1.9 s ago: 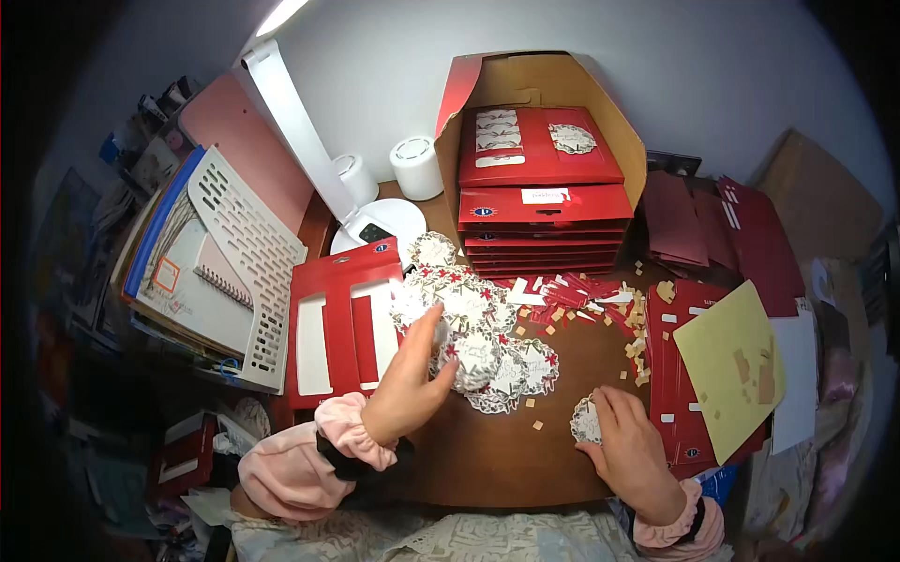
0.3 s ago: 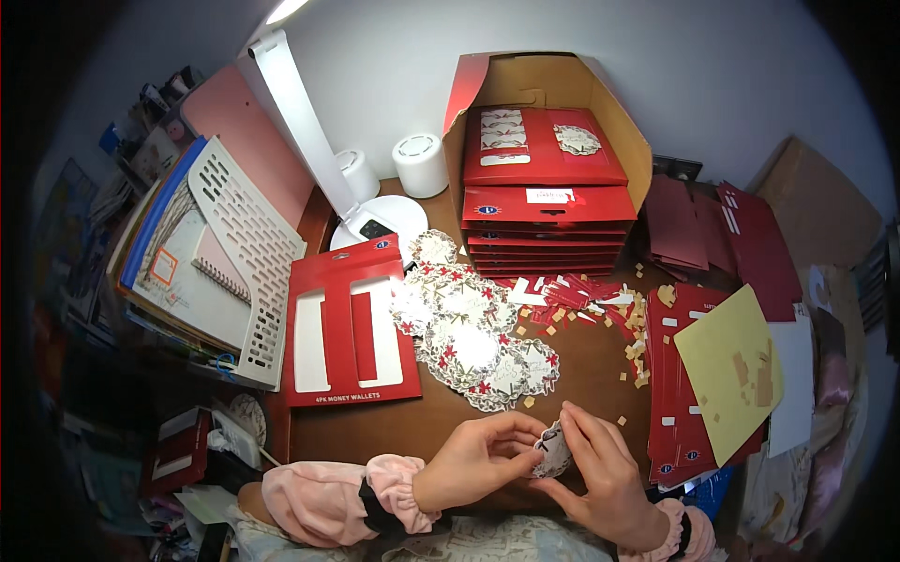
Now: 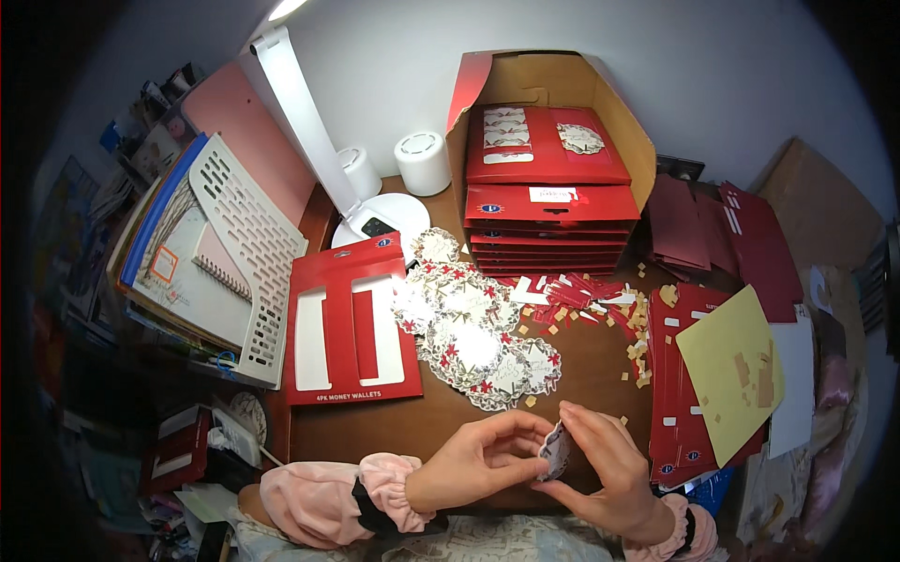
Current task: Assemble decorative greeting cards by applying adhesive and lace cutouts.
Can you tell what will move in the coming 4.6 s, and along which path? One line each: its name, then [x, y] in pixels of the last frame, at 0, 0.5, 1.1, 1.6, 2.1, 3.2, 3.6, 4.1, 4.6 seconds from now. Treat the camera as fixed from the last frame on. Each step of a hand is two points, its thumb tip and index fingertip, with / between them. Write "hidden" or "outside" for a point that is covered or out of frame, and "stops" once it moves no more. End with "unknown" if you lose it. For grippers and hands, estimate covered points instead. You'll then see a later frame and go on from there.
small stack of white lace cutouts: [554, 451] [554, 463] [557, 470] [560, 472] [557, 473] [564, 467] [528, 442] [426, 307] hidden
left hand: [537, 469]/[549, 427] [535, 487]/[554, 427] [541, 493]/[555, 431] [537, 499]/[551, 434] [537, 503]/[550, 434] [534, 506]/[548, 432] [532, 464]/[535, 420] [451, 362]/[446, 304] [482, 402]/[501, 353]
right hand: [536, 487]/[562, 415] [531, 508]/[559, 424] [539, 507]/[556, 431] [542, 512]/[559, 437] [540, 515]/[555, 444] [572, 497]/[570, 444] [550, 463]/[545, 421] [562, 469]/[560, 428] [595, 500]/[589, 477]

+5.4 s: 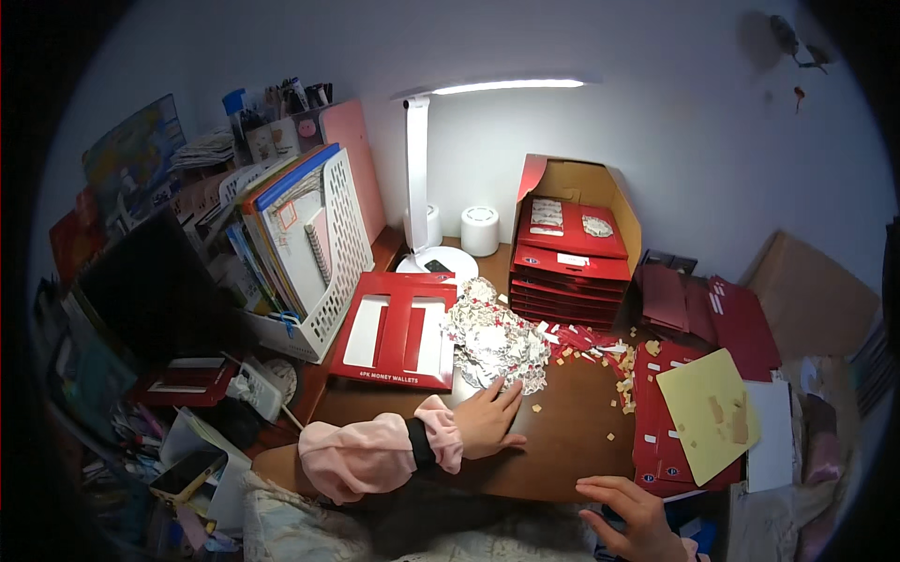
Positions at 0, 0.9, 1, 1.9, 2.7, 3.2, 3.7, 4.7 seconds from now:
yellow sheet of adhesive pads: [709, 414] [710, 407] [705, 403] [698, 419] [686, 411] stops
red tri-fold card: hidden hidden hidden hidden hidden [741, 324] [736, 317] [555, 420]
left hand: [521, 442]/[513, 395] [488, 550]/[487, 539] [475, 543]/[473, 533] [457, 443]/[475, 425] [474, 446]/[493, 426] [475, 450]/[494, 430] [476, 451]/[494, 432] [492, 427]/[500, 418]
right hand: [583, 512]/[581, 487] [708, 426]/[710, 416] [717, 413]/[719, 402] [727, 423]/[744, 406] [739, 382]/[733, 351] [737, 375]/[741, 366] [760, 345]/[758, 341] [671, 438]/[670, 434]

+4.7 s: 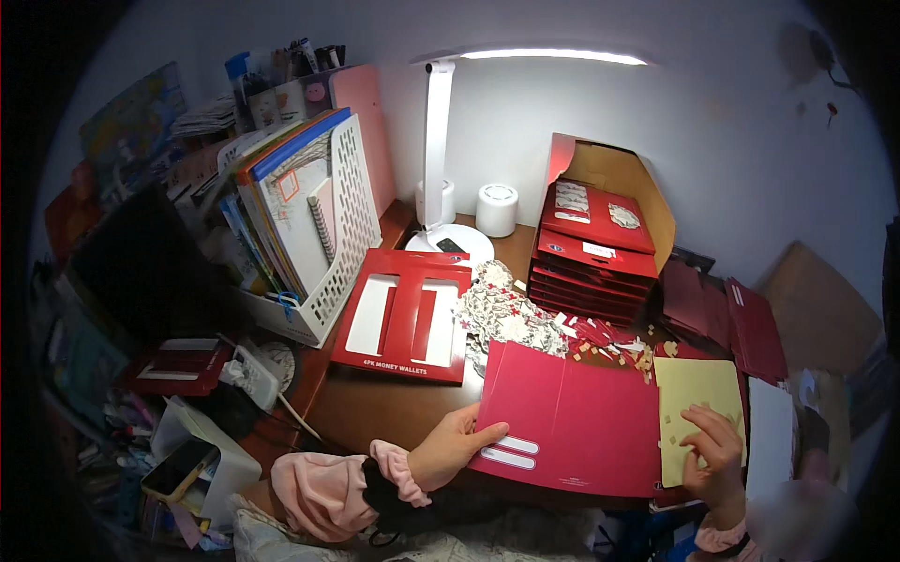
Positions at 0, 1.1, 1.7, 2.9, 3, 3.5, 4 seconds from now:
red tri-fold card: [570, 420] [633, 407] [541, 450] [560, 447] stops
left hand: [503, 425]/[511, 413] [520, 451]/[526, 429] [493, 440]/[497, 414] [546, 491]/[559, 435] [545, 493]/[557, 436] unknown
right hand: [684, 446]/[684, 441] [681, 455]/[701, 423] [584, 504]/[583, 463] [590, 479]/[605, 436] [594, 466]/[603, 434] [595, 447]/[604, 430] [591, 440]/[603, 431]

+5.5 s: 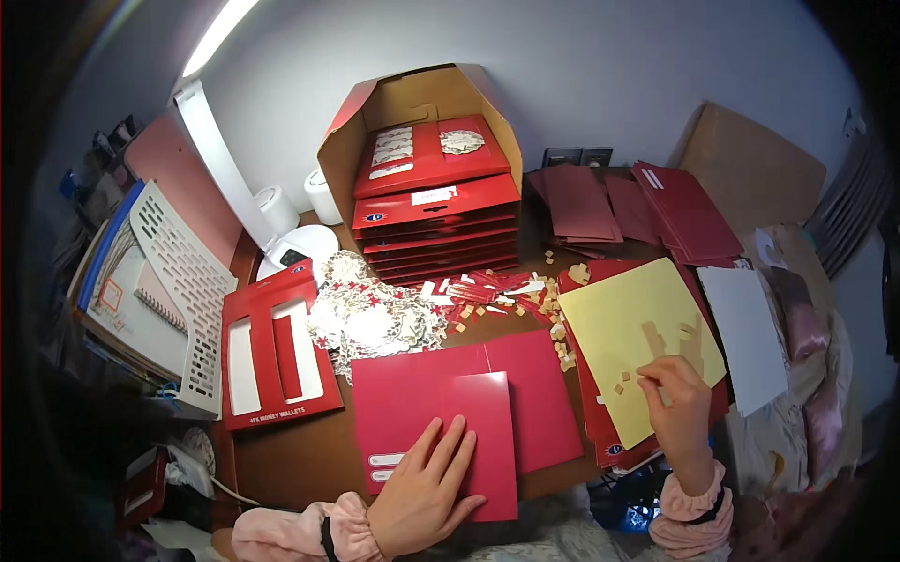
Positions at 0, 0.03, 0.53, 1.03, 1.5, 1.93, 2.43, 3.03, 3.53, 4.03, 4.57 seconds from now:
red tri-fold card: [481, 445] [480, 446] [483, 440] [477, 466] [460, 484] [459, 479] [472, 453] [478, 422] [255, 344] [266, 358] [396, 440]
red tri-fold card: [433, 393] [433, 393] [433, 393] [433, 393] [433, 393] [433, 393] [433, 393] [433, 393] [442, 417] [437, 460] [572, 377]
left hand: [479, 501]/[466, 437] [480, 501]/[466, 437] [475, 478]/[461, 415] [453, 481]/[452, 432] [416, 501]/[443, 472] [430, 485]/[441, 457] [430, 479]/[440, 451] [443, 492]/[447, 463] [285, 419]/[271, 384] [267, 403]/[258, 366] [373, 481]/[363, 445]
right hand: [640, 384]/[636, 376] [644, 383]/[640, 374] [497, 475]/[507, 419] [499, 473]/[501, 438] [485, 492]/[481, 465] [487, 478]/[487, 457] [485, 480]/[479, 456] [486, 483]/[477, 463] [435, 514]/[426, 456] [491, 512]/[466, 495] [662, 415]/[661, 383]

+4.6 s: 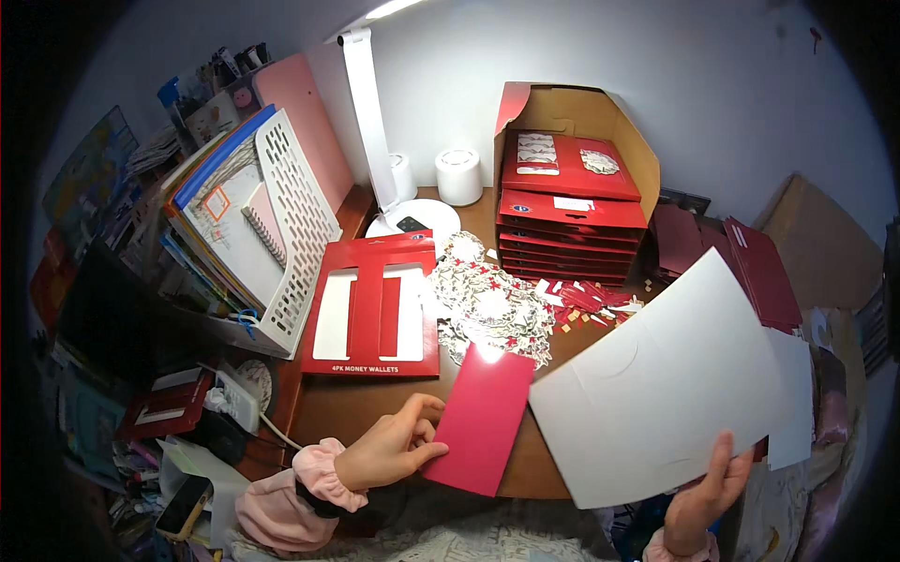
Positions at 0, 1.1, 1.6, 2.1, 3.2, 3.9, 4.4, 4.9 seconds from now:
red tri-fold card: [480, 419] [462, 399] [464, 391] [491, 390] [484, 425] [481, 425] stops
red tri-fold card: [664, 389] [575, 442] [587, 439] [570, 440] [558, 455] stops
left hand: [444, 453]/[443, 417] [497, 510]/[512, 467] [518, 500]/[524, 444] [554, 513]/[562, 440] [528, 506]/[541, 443] [538, 515]/[538, 436] [540, 513]/[532, 433] [534, 517]/[522, 436]
right hand: [720, 441]/[724, 415] [619, 499]/[604, 472] [580, 518]/[588, 466] [563, 528]/[571, 475] [568, 488]/[576, 438] [534, 493]/[551, 433] [526, 484]/[548, 421] [519, 494]/[534, 437]

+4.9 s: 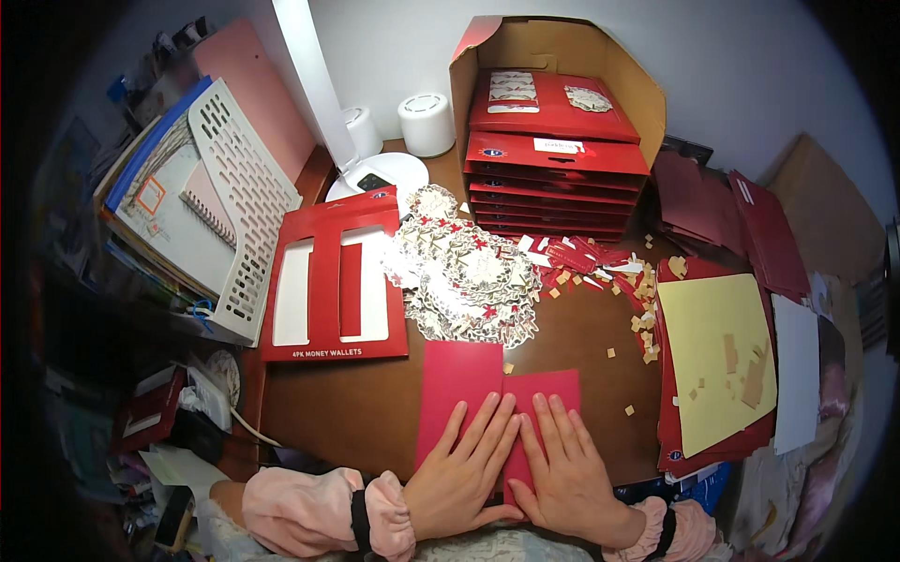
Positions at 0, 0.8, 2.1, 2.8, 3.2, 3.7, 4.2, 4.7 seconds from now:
red tri-fold card: [460, 413] [443, 447] [514, 440] [508, 441] [510, 439] [507, 442] [499, 442] [497, 445]
red tri-fold card: [543, 443] [565, 450] [594, 427] [584, 440] [586, 440] [582, 440] [575, 444] [572, 448]
left hand: [524, 508]/[509, 419] [468, 529]/[482, 446] [545, 493]/[536, 424] [547, 491]/[545, 415] [543, 492]/[544, 408] [543, 489]/[548, 414] [539, 498]/[547, 420] [525, 499]/[535, 428]
right hand: [508, 482]/[523, 419] [551, 522]/[541, 457] [584, 479]/[588, 428] [549, 465]/[562, 406] [551, 463]/[563, 405] [546, 463]/[560, 403] [547, 466]/[559, 406] [701, 414]/[698, 397]

